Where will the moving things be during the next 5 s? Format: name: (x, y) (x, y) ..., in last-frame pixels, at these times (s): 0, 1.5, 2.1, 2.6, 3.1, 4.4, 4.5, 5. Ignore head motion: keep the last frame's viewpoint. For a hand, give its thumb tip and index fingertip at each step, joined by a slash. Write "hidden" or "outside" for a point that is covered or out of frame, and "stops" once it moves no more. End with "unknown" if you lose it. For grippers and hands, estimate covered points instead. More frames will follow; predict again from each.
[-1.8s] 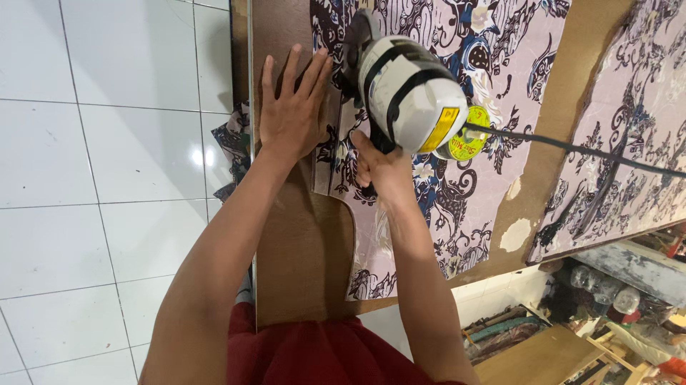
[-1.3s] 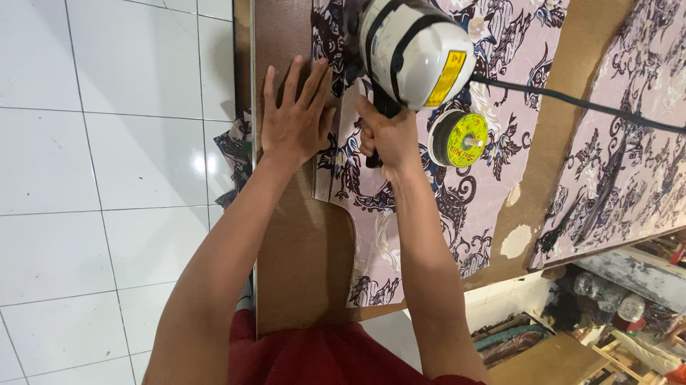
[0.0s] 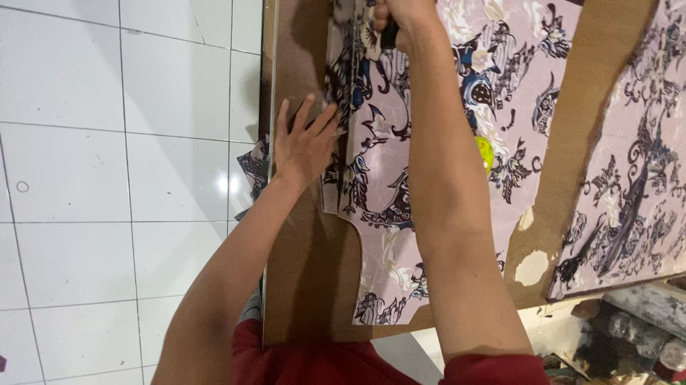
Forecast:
white electric fabric cutter: (388, 30) (334, 323) (487, 283) (551, 294) (587, 183) (603, 135) (601, 148) (594, 221)
pink batik garment panel: (472, 112) (472, 112) (472, 112) (472, 112) (472, 112) (490, 184) (492, 191) (477, 201)
round weight with yellow label: (483, 155) (483, 155) (483, 155) (483, 182) (479, 175) (660, 251) stops
left hand: (332, 139)/(336, 114) (235, 362)/(236, 364) (324, 334)/(317, 331) (481, 220)/(474, 195) (483, 171)/(472, 170) (483, 281)/(483, 264) (487, 285)/(489, 268) (467, 293)/(477, 283)
right hand: outside (337, 369)/(334, 347) (468, 314)/(466, 305) (524, 310)/(529, 314) (570, 207)/(565, 198) (572, 163)/(577, 161) (569, 174)/(575, 173) (564, 238)/(567, 249)

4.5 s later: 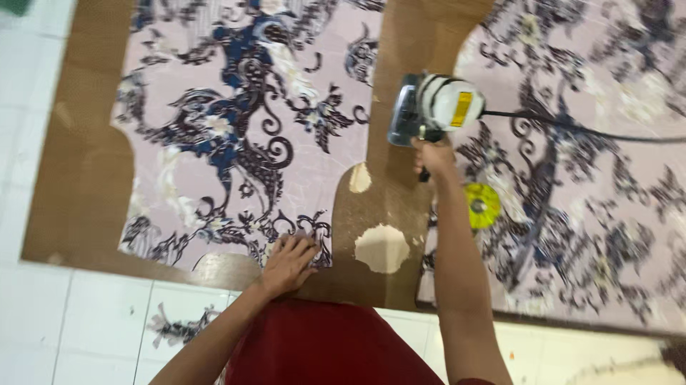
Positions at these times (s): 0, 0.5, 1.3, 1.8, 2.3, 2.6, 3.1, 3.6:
white electric fabric cutter: (437, 107) (445, 197) (418, 280) (384, 316) (381, 328) (378, 326) (376, 327) (368, 308)
pink batik garment panel: (241, 112) (246, 123) (193, 162) (199, 162) (201, 165) (206, 170) (219, 170) (219, 170)
left hand: (316, 270)/(319, 248) (292, 278)/(304, 266) (162, 250)/(163, 230) (333, 202)/(362, 184) (334, 208)/(361, 204) (347, 186)/(360, 171) (322, 155)/(326, 131) (322, 154)/(328, 131)
right hand: (412, 141)/(420, 141) (417, 222)/(421, 236) (383, 306)/(383, 301) (353, 332)/(352, 352) (365, 364)/(373, 340) (366, 367)/(371, 344) (357, 367)/(362, 342) (341, 330)/(341, 319)

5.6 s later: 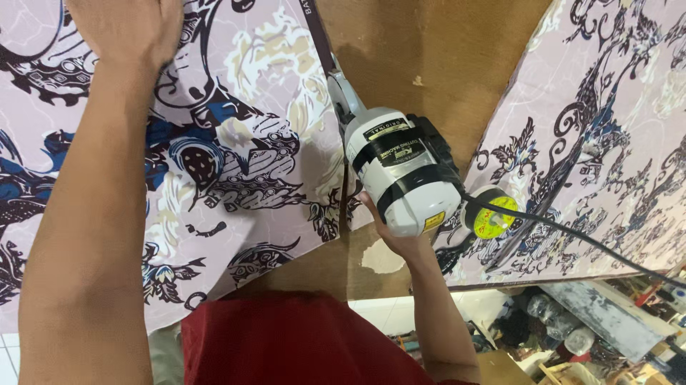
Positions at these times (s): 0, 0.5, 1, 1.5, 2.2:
white electric fabric cutter: (394, 166) (399, 113) (399, 53) outside outside
right hand: (361, 197)/(370, 183) (363, 155)/(370, 134) (361, 110)/(369, 79) (362, 66)/(366, 29) (322, 9)/outside

